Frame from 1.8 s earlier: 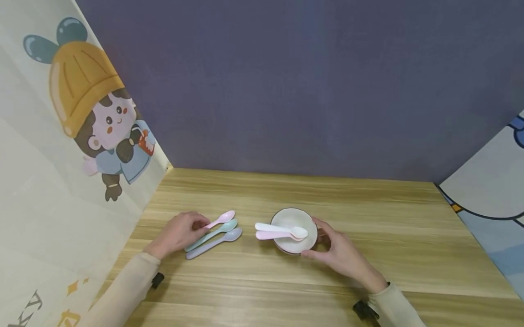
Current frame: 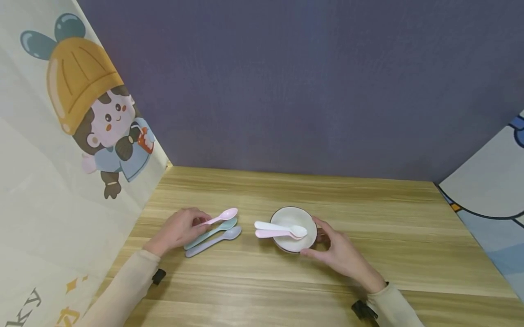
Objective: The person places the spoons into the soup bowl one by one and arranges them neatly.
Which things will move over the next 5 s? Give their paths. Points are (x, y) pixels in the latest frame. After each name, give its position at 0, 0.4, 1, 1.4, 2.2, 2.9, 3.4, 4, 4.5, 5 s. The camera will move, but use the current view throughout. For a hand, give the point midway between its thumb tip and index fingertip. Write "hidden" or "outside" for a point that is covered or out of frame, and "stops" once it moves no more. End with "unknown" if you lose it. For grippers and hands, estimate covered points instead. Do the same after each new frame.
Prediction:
light pink plastic spoon: (216, 219) (218, 218) (224, 218) (228, 218) (231, 215) (237, 216) (240, 215) (245, 214) (250, 213) (254, 213)
left hand: (211, 225) (213, 224) (219, 224) (222, 224) (226, 223) (232, 222) (235, 222) (239, 221) (245, 219) (249, 219)

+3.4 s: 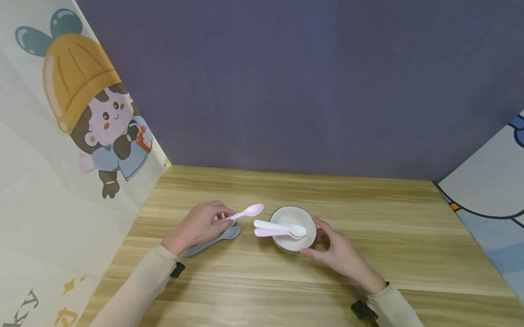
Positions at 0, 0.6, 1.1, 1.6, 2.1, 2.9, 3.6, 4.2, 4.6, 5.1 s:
light pink plastic spoon: (240, 214) (245, 214) (250, 212) (253, 213) (257, 213) (263, 215) (264, 216) (270, 219) (272, 221) (276, 223)
left hand: (235, 221) (239, 220) (245, 218) (249, 218) (252, 219) (259, 219) (259, 219) (265, 223) (268, 226) (271, 227)

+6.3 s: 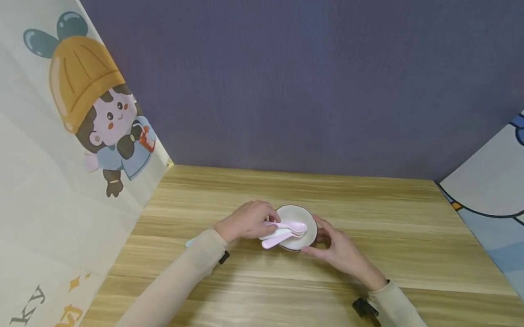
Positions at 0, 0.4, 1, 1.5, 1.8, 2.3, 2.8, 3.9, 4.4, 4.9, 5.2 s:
left hand: (279, 226) (281, 227) (283, 228) (283, 228) (282, 226) (282, 223) (274, 220) (260, 219) (254, 219) (246, 220) (240, 221)

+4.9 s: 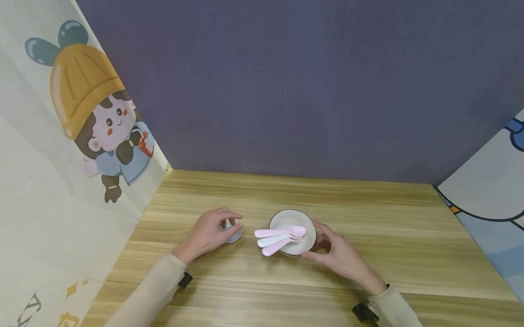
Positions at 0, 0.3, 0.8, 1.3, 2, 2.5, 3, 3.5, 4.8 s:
mint green plastic spoon: (228, 225) (228, 225) (228, 225) (228, 225) (217, 232) stops
left hand: (244, 224) (238, 225) (230, 227) (222, 229) (217, 234) stops

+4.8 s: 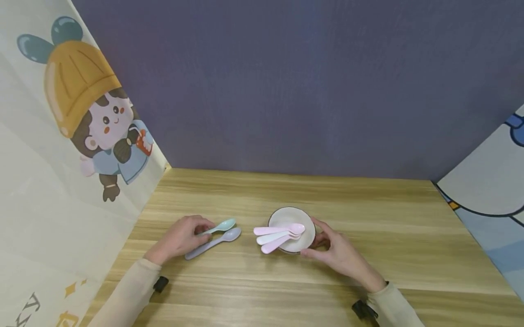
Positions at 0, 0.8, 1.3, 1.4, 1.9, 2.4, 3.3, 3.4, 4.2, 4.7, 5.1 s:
mint green plastic spoon: (214, 230) (217, 225) (219, 225) (219, 224) (221, 224) (226, 224) (234, 221) (235, 221) (243, 221) (251, 220) (256, 219)
left hand: (213, 234) (216, 229) (218, 228) (219, 228) (221, 228) (227, 228) (235, 225) (236, 225) (244, 224) (252, 223) (257, 223)

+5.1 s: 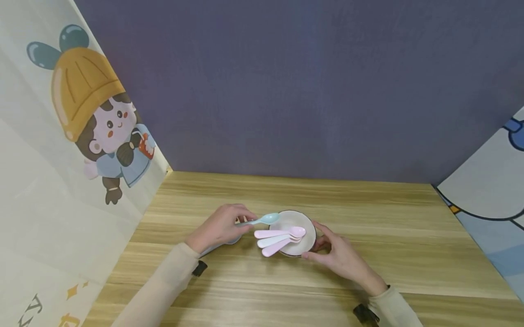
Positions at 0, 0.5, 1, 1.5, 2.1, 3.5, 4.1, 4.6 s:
mint green plastic spoon: (257, 222) (260, 222) (264, 220) (271, 223) (277, 223) (282, 227) stops
left hand: (257, 225) (263, 226) (266, 224) (272, 226) (280, 226) (284, 228) stops

